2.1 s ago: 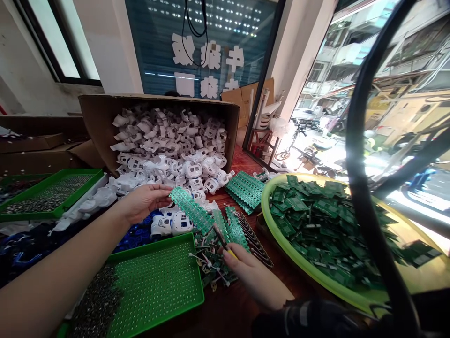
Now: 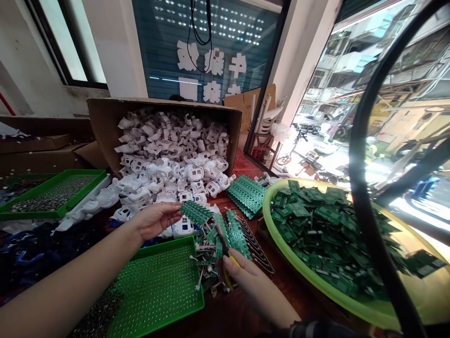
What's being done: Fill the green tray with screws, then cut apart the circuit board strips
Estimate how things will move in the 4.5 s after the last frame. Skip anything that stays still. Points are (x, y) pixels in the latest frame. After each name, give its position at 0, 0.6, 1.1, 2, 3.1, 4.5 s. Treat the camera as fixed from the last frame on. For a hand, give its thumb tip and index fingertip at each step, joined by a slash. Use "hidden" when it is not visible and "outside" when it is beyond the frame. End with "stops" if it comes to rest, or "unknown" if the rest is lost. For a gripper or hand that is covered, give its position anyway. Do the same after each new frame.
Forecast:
green circuit board strip: (196, 213) (191, 213) (191, 220) (192, 217) (188, 212) (198, 225)
left hand: (180, 210)/(183, 204) (174, 198)/(176, 195) (172, 204)/(174, 200) (175, 201)/(176, 199) (174, 209)/(176, 204) (188, 212)/(189, 211)
right hand: (224, 257)/(221, 270) (230, 257)/(231, 244) (244, 255)/(232, 235) (233, 264)/(226, 250) (222, 258)/(222, 260) (219, 260)/(216, 262)

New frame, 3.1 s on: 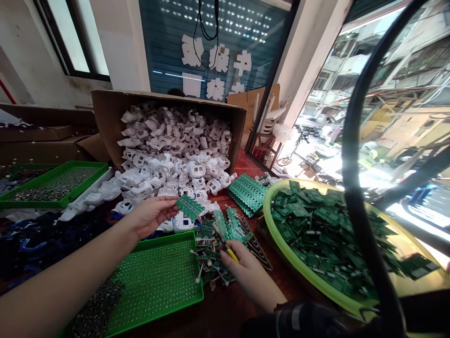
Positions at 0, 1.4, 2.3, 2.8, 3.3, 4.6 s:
green circuit board strip: (190, 207) (200, 220) (199, 218) (201, 224) (202, 225) (181, 226)
yellow-handled cutting pliers: (226, 247) (222, 250) (222, 249) (222, 249) (222, 251) (241, 222)
left hand: (176, 204)/(178, 199) (190, 207)/(192, 207) (192, 209)/(192, 207) (193, 215)/(195, 213) (192, 222)/(195, 215) (172, 223)/(175, 219)
right hand: (223, 252)/(223, 255) (220, 254)/(216, 256) (219, 253)/(214, 250) (218, 254)/(213, 255) (213, 255)/(211, 263) (246, 246)/(227, 221)

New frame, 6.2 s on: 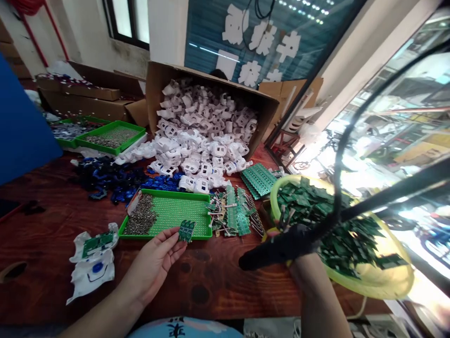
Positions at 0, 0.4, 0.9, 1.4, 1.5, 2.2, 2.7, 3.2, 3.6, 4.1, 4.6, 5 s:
green circuit board strip: (186, 231) (206, 220) (214, 191) (219, 193) (216, 190) (219, 194) (218, 195) (217, 191) (218, 191) (218, 195) (215, 192) hidden
yellow-handled cutting pliers: hidden (270, 260) (267, 255) (250, 221) (239, 220) (236, 215) (233, 216) (236, 212) (235, 211) (233, 213) (237, 211) (234, 203)
left hand: (176, 235)/(177, 228) (197, 226)/(199, 218) (204, 193)/(207, 189) (211, 193)/(211, 191) (209, 192)/(208, 190) (216, 191)/(212, 194) (213, 194)/(210, 196) (214, 190)/(211, 192) (215, 191)/(214, 193) (215, 194)/(212, 195) (213, 192)/(211, 193) (213, 198)/(213, 198)
right hand: (278, 231)/(274, 221) (264, 255)/(258, 245) (261, 259)/(255, 257) (241, 232)/(239, 220) (235, 231)/(231, 222) (232, 221)/(234, 227) (228, 220)/(233, 229) (231, 216)/(233, 220) (229, 215)/(233, 221) (228, 216)/(233, 225) (231, 214)/(234, 218) (230, 208)/(237, 202)

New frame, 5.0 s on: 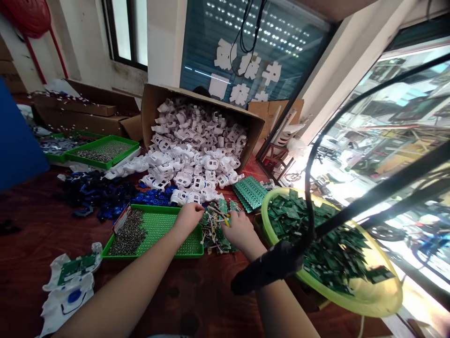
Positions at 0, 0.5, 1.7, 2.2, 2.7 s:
yellow-handled cutting pliers: (226, 217) hidden (236, 213) (254, 235) hidden
left hand: (205, 212)/(205, 212) (212, 204)/(208, 203) (207, 202)/(208, 204) (212, 216)/(218, 221) (215, 202)/(216, 203)
right hand: (222, 222)/(228, 216) (227, 219)/(227, 210) (230, 217)/(237, 206) (249, 228)/(244, 226) unknown

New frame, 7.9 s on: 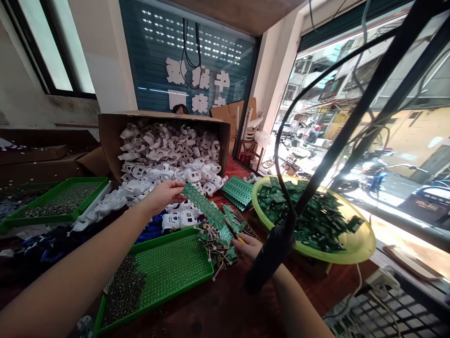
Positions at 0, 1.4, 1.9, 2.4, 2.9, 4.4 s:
green circuit board strip: (207, 209) (198, 209) (199, 210) (191, 208) stops
left hand: (184, 187)/(186, 185) (174, 198)/(175, 193) (177, 205)/(179, 200) (171, 203)/(172, 198) (173, 197)/(173, 192) (175, 210)/(177, 205)

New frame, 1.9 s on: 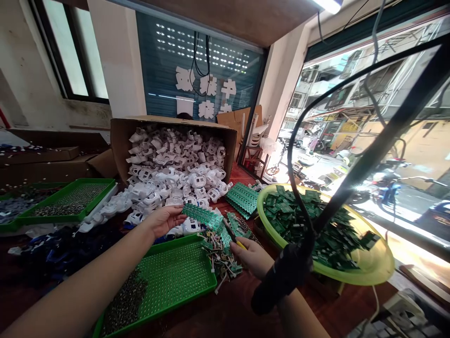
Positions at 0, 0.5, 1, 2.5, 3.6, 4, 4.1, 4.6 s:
left hand: (181, 211)/(184, 206) (176, 208)/(177, 202) (178, 202)/(178, 197) (179, 216)/(181, 210) (181, 206)/(183, 203) (185, 209)/(184, 204) (184, 209)/(185, 205) (184, 214)/(186, 208)
right hand: (229, 243)/(238, 253) (230, 242)/(234, 242) (227, 243)/(234, 250) stops

